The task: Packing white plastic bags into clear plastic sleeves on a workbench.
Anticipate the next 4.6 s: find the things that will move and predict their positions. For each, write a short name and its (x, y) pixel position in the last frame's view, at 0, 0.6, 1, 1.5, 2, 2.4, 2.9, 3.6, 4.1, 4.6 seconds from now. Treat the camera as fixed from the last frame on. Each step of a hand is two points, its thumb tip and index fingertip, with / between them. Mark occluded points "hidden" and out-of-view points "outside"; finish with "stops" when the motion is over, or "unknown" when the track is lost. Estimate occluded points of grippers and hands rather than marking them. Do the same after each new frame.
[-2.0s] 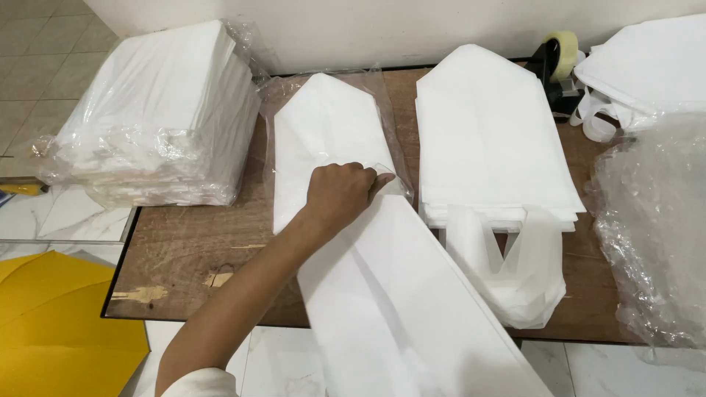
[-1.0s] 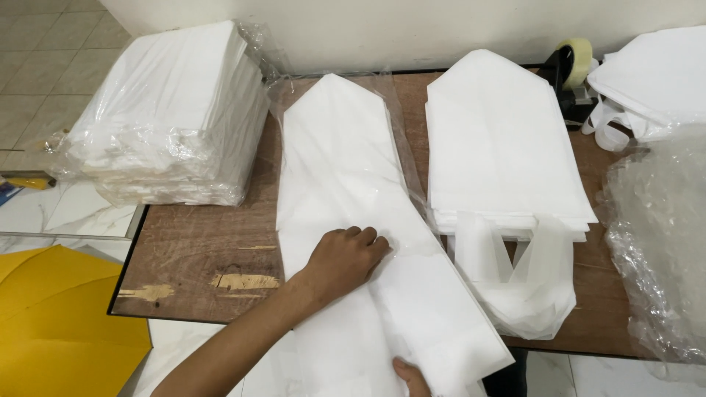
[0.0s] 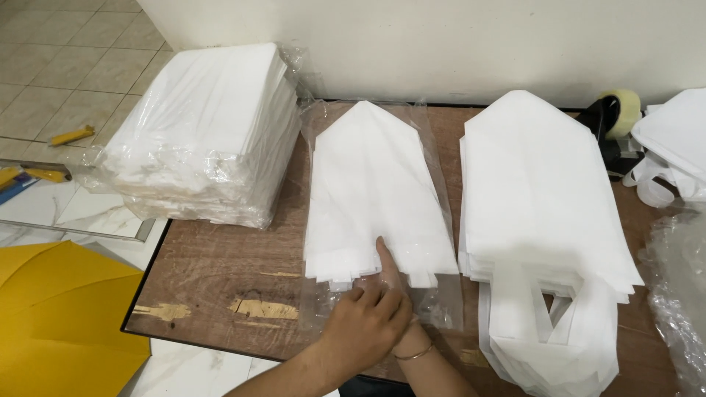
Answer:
bunch of folded white bags: (373, 198) (372, 190) (372, 188) (371, 194) (373, 192) (373, 190) (375, 191) (375, 185) stops
left hand: (394, 302)/(401, 301) (393, 313)/(403, 304) (388, 312)/(400, 302) (388, 310)/(394, 304) (399, 314)/(403, 308) (392, 316)/(398, 315) (392, 315)/(398, 317) (395, 315)/(405, 310) (393, 317)/(400, 309) (391, 319)/(390, 323)
right hand: (387, 243)/(390, 288) (377, 224)/(353, 264) (374, 231)/(342, 263) (392, 289)/(376, 289) (361, 272)/(350, 257) (366, 271)/(355, 251) (364, 271)/(353, 249) (364, 284)/(359, 267) (382, 289)/(377, 261) (387, 292)/(382, 277)

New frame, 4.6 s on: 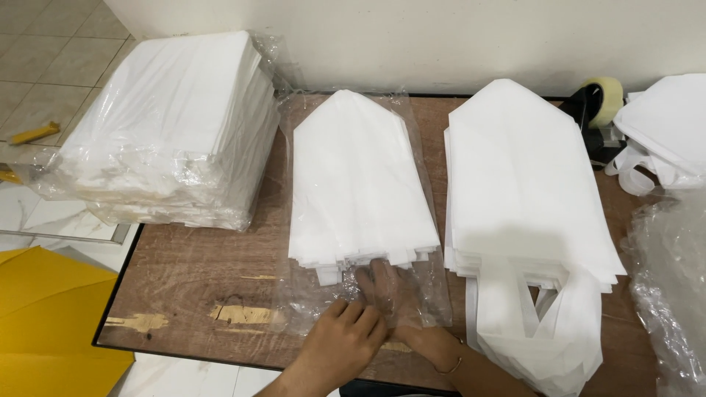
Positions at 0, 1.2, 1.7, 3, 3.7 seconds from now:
bunch of folded white bags: (523, 179) (540, 183) (552, 185) (555, 163) (610, 226)
left hand: (373, 327)/(372, 331) (499, 247)/(476, 214) (520, 252)/(492, 220) (497, 219)/(504, 219) (579, 310)/(570, 304)
right hand: (370, 294)/(364, 279) (590, 250)/(613, 231) (606, 247)/(625, 232) (697, 238)/(691, 223) (590, 267)/(585, 262)

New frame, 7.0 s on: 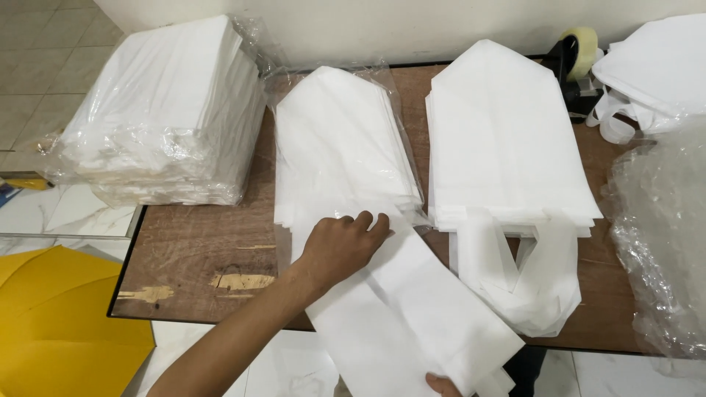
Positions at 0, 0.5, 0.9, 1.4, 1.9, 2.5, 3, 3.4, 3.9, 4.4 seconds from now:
clear plastic sleeve with white bags: (342, 154) (338, 156) (336, 158) (338, 156) (338, 154) (337, 145) (330, 146) (336, 144) (343, 158) (338, 156)
bunch of folded white bags: hidden (373, 271) (338, 170) (336, 138) (334, 137) (332, 133) (322, 124) (336, 140) stops
left hand: (378, 232)/(379, 222) (357, 247)/(373, 230) (351, 240)/(360, 241) (356, 256)/(364, 247) (366, 268)/(367, 249) (380, 246)/(375, 232) (337, 259)/(340, 240) (374, 248)/(375, 239) (383, 257)/(385, 245) (358, 271)/(361, 260)

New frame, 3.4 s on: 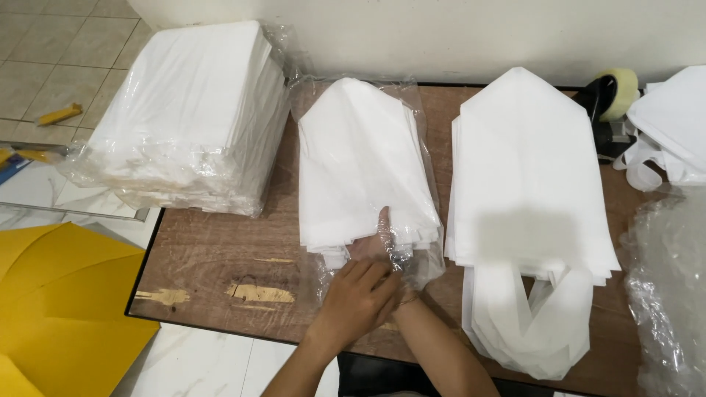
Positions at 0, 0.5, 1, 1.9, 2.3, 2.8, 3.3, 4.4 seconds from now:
clear plastic sleeve with white bags: (366, 182) (369, 191) (365, 187) (354, 193) (358, 193) (359, 197) (357, 195) (374, 199)
left hand: (396, 287)/(397, 279) (403, 294)/(405, 282) (376, 303)/(380, 294) (370, 301)/(373, 296) (371, 298)/(376, 294) (369, 302)/(374, 295) (369, 309)/(375, 300) (517, 272)/(494, 241)
right hand: (390, 207)/(346, 237) (382, 216)/(351, 260) (385, 205)/(355, 208) (376, 207)/(348, 225) (377, 207)/(354, 222) (377, 202)/(353, 205) (365, 241)/(360, 240) (600, 254)/(627, 249)

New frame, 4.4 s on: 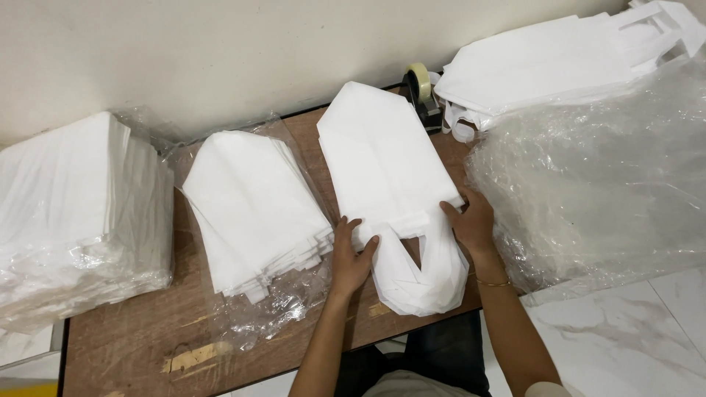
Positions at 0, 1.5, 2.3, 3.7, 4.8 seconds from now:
clear plastic sleeve with white bags: (254, 226) (254, 226) (254, 226) (245, 212) (250, 213)
bunch of folded white bags: (384, 157) (385, 155) (400, 205) (378, 347) (359, 337)
left hand: (377, 235)/(359, 219) (367, 218)/(373, 209) (402, 290)/(408, 275) (289, 227)/(270, 241) (303, 247)/(285, 263)
right hand: (439, 199)/(458, 188) (476, 231)/(485, 221) (420, 250)/(423, 252) (452, 380)/(472, 374) outside/(416, 395)

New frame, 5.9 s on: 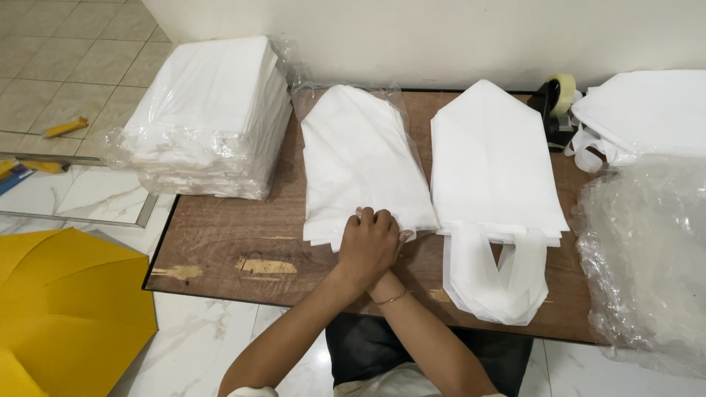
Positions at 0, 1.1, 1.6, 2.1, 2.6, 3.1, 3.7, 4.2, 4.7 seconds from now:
bunch of folded white bags: (360, 171) (355, 155) (349, 146) (360, 148) (359, 148) (360, 157) (361, 163) (363, 158) (360, 149)
left hand: (404, 232)/(387, 223) (377, 250)/(382, 244) (324, 173)/(317, 159) (308, 106)/(305, 114) (298, 123)/(304, 120) (305, 138)/(298, 130) (302, 140)/(301, 136) (304, 138)/(302, 136) (350, 141)/(340, 123)
right hand: (367, 216)/(360, 217) (380, 213)/(371, 212) (420, 194)/(404, 190) (403, 103)/(412, 106) (396, 109)/(406, 103) (406, 109)/(412, 114) (403, 97)/(405, 101) (379, 100)/(386, 90) (377, 139)/(381, 124)

